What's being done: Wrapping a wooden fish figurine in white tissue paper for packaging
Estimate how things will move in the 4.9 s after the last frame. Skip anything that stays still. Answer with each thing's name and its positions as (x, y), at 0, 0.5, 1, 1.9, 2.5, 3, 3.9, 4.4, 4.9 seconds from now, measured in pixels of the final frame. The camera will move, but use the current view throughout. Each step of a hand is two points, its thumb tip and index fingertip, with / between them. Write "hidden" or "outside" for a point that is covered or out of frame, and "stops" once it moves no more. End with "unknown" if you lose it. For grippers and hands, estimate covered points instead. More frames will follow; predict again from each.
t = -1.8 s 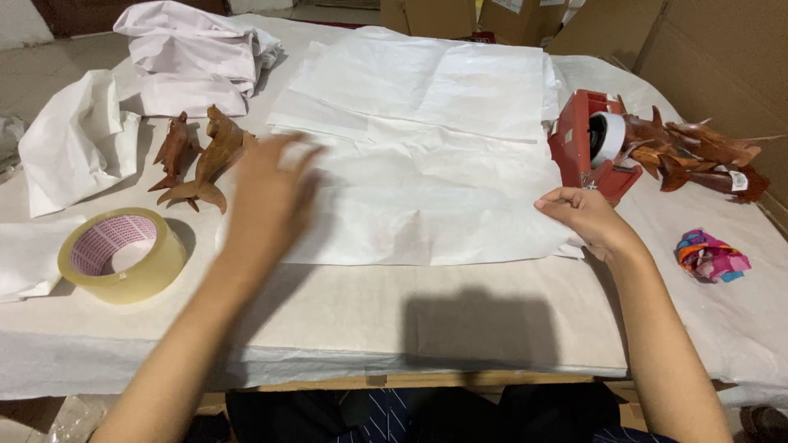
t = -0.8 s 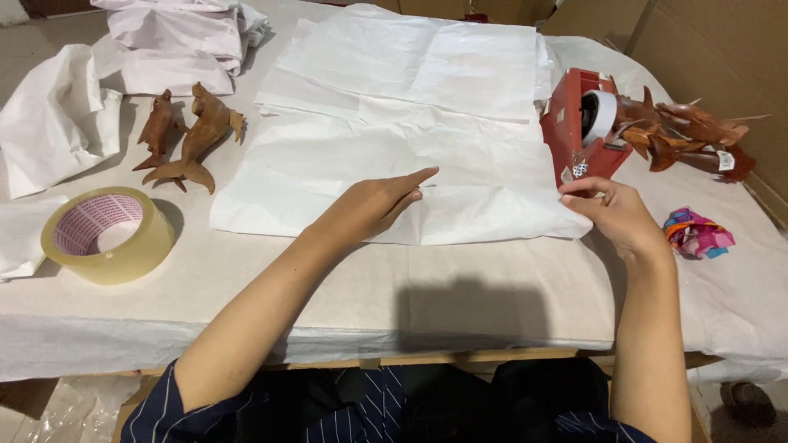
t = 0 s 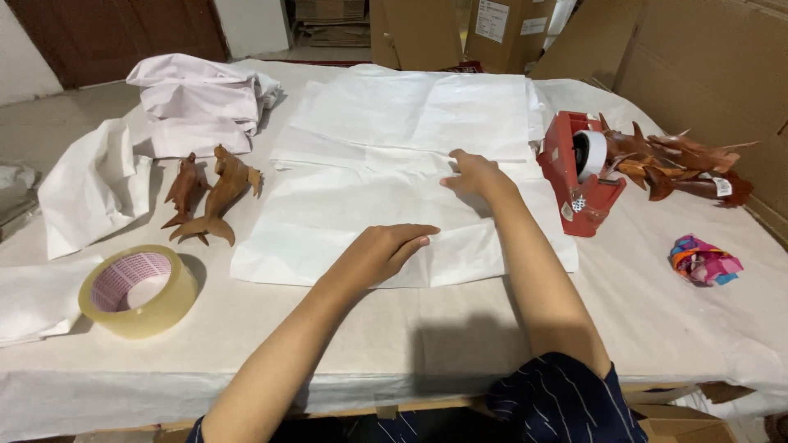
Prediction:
white tissue paper sheet: (404, 221) (401, 217) (409, 232) (416, 234) (422, 243) (417, 244) (394, 254) (388, 253) (385, 251)
left hand: (427, 239)/(436, 230) (424, 241)/(426, 228) (430, 236)/(430, 235) (427, 243)/(418, 248) (302, 180)/(258, 124) (200, 186)/(216, 180) (209, 240)/(175, 210) (208, 277)/(197, 242) (220, 256)/(210, 237)
right hand: (444, 183)/(453, 155) (465, 173)/(466, 162) (474, 239)/(467, 231) (438, 242)/(431, 242) (440, 255)/(430, 259) (433, 265)/(430, 266) (441, 269)/(434, 260) (445, 263)/(432, 258) (453, 260)/(401, 261)

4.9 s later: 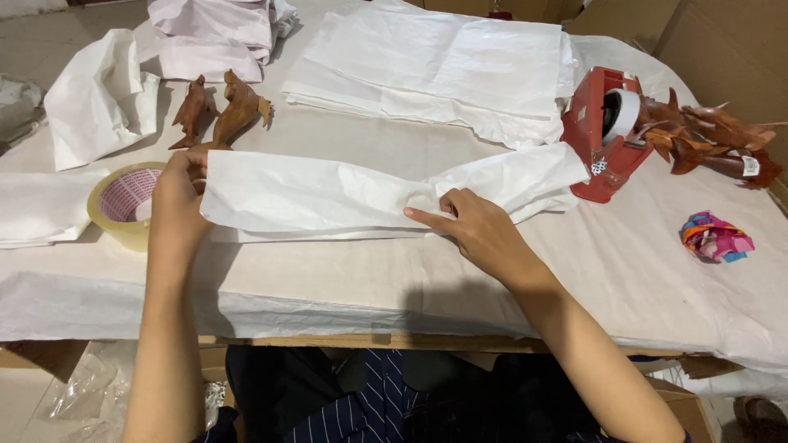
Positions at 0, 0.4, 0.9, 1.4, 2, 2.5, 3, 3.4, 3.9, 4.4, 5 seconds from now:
white tissue paper sheet: (394, 199) (396, 201) (397, 203) (401, 199) (407, 199) (411, 199) stops
left hand: (226, 187)/(217, 167) (234, 191)/(203, 152) (390, 186)/(392, 164) (449, 216)/(433, 167) (457, 215)/(429, 169) (453, 211)/(424, 160) (453, 211)/(426, 161) (453, 211)/(425, 163) (453, 211)/(424, 166) (454, 213)/(452, 158) (452, 218)/(454, 163)
right hand: (461, 216)/(409, 211) (460, 218)/(409, 209) (443, 234)/(439, 224) (503, 148)/(519, 146) (542, 116)/(539, 137) (546, 128)/(545, 124) (580, 171)/(578, 131) (617, 169)/(598, 170) (578, 231)/(574, 225) (533, 218)/(539, 176) (610, 194)/(607, 181)

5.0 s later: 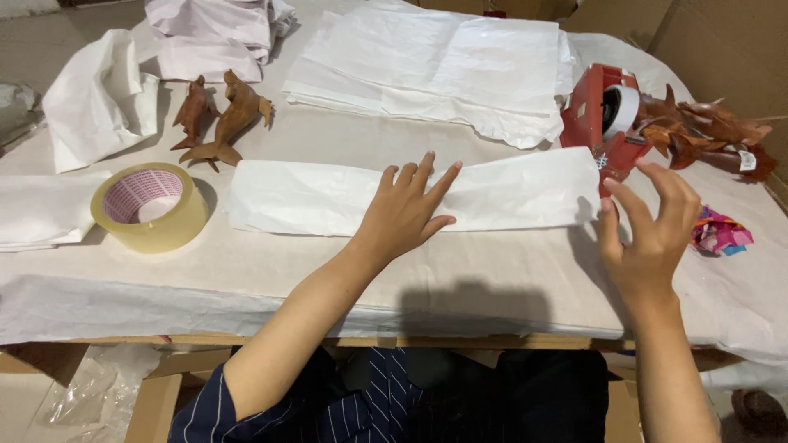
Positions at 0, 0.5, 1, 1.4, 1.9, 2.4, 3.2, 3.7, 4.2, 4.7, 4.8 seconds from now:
white tissue paper sheet: (419, 199) (439, 198) (460, 220) (466, 232) (459, 243) (459, 243) (458, 240) (458, 245) stops
left hand: (456, 218)/(457, 164) (458, 230)/(464, 171) (451, 260)/(444, 234) (432, 252)/(434, 251) (446, 337)/(453, 288) (432, 295)/(454, 290) (455, 307)/(483, 285) (451, 317)/(436, 319) (444, 309)/(446, 302) (438, 295)/(444, 285) (440, 293)/(441, 278)
right hand: (613, 193)/(609, 181) (505, 209)/(505, 182) (551, 246)/(525, 217) (568, 308)/(544, 294) (505, 347)/(509, 293) (506, 333)/(493, 294) (502, 319)/(488, 294) (510, 341)/(519, 323) (490, 322)/(472, 294) (486, 354)/(483, 299) (490, 357)/(480, 300)

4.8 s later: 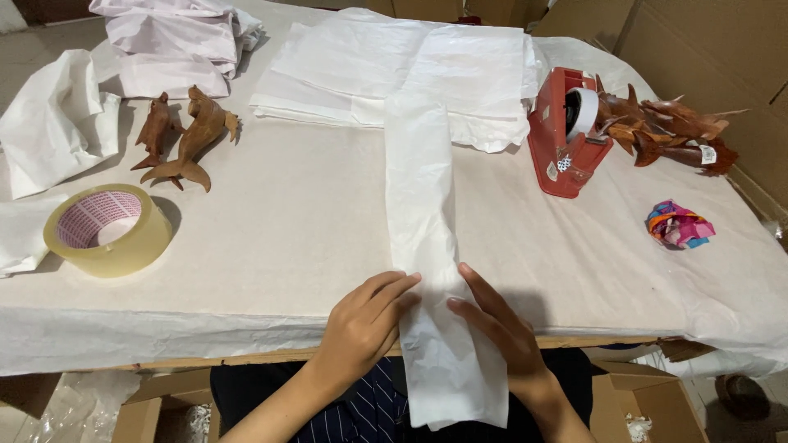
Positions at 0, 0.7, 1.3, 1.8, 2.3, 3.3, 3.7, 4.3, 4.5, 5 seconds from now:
white tissue paper sheet: (425, 252) (424, 264) (427, 257) (450, 247) (417, 213) (423, 227) stops
left hand: (411, 299)/(411, 284) (401, 310)/(417, 282) (387, 294)/(405, 273) (443, 246)/(450, 239) (450, 247)/(455, 245) (456, 256)/(445, 246) (381, 290)/(414, 269) (404, 293)/(418, 265) (404, 294)/(415, 268) (407, 149)/(377, 143)
right hand: (461, 361)/(450, 304) (457, 238)/(436, 200) (431, 224)/(414, 199) (451, 213)/(448, 174) (427, 178)/(412, 187) (477, 257)/(450, 242) (464, 284)/(454, 285) (467, 294)/(448, 290) (470, 287)/(451, 289) (454, 303)/(436, 289)

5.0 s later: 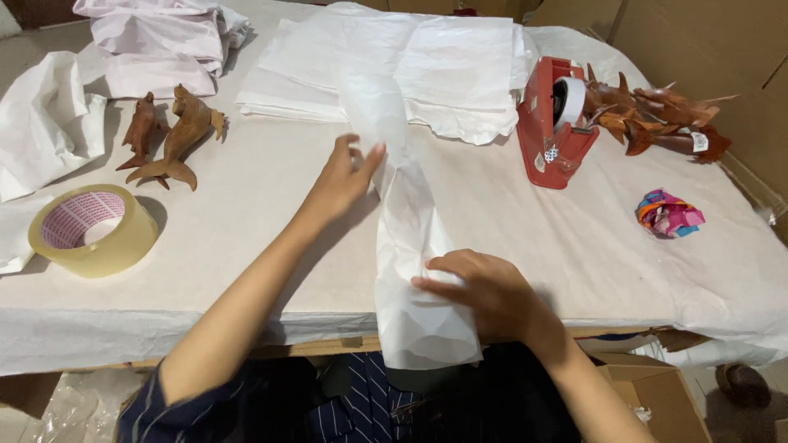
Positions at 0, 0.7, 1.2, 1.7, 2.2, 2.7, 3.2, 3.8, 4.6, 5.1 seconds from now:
white tissue paper sheet: (409, 224) (399, 227) (397, 228) (402, 231) (402, 225) (396, 203) (395, 205) (388, 196) (370, 183) (361, 169)
left hand: (385, 144)/(358, 138) (358, 126)/(365, 113) (345, 120)/(355, 91) (369, 359)/(399, 281) (390, 303)/(396, 289) (422, 302)/(402, 261) (408, 262)/(388, 265) (389, 212)/(389, 183) (360, 196)/(348, 190) (347, 175)/(347, 177)
right hand: (434, 297)/(415, 284) (419, 342)/(386, 333) (437, 317)/(402, 301) (437, 321)/(415, 293) (433, 328)/(415, 295) (449, 275)/(461, 293) (428, 240)/(445, 273) (408, 223)/(433, 212) (373, 213)/(397, 182) (356, 206)/(387, 169)

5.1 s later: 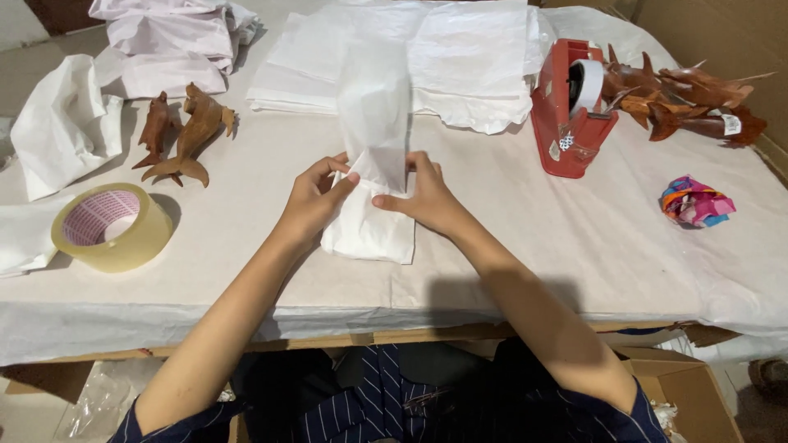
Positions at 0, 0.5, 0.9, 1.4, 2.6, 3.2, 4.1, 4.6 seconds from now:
white tissue paper sheet: (373, 166) (382, 161) (377, 167) (413, 179) (426, 179) (422, 176) (388, 213) (373, 208)
left hand: (358, 173)/(358, 175) (351, 164)/(355, 166) (369, 193)/(345, 154) (384, 223)/(388, 173) (387, 241)/(400, 191) (391, 239)/(396, 154) (373, 207)/(340, 137) (375, 201)/(345, 141)
right hand: (369, 205)/(400, 166) (387, 193)/(423, 142) (381, 208)/(417, 147) (432, 147)/(431, 123) (436, 141)/(461, 115) (420, 159)/(453, 121) (397, 210)/(394, 164) (375, 234)/(365, 182)

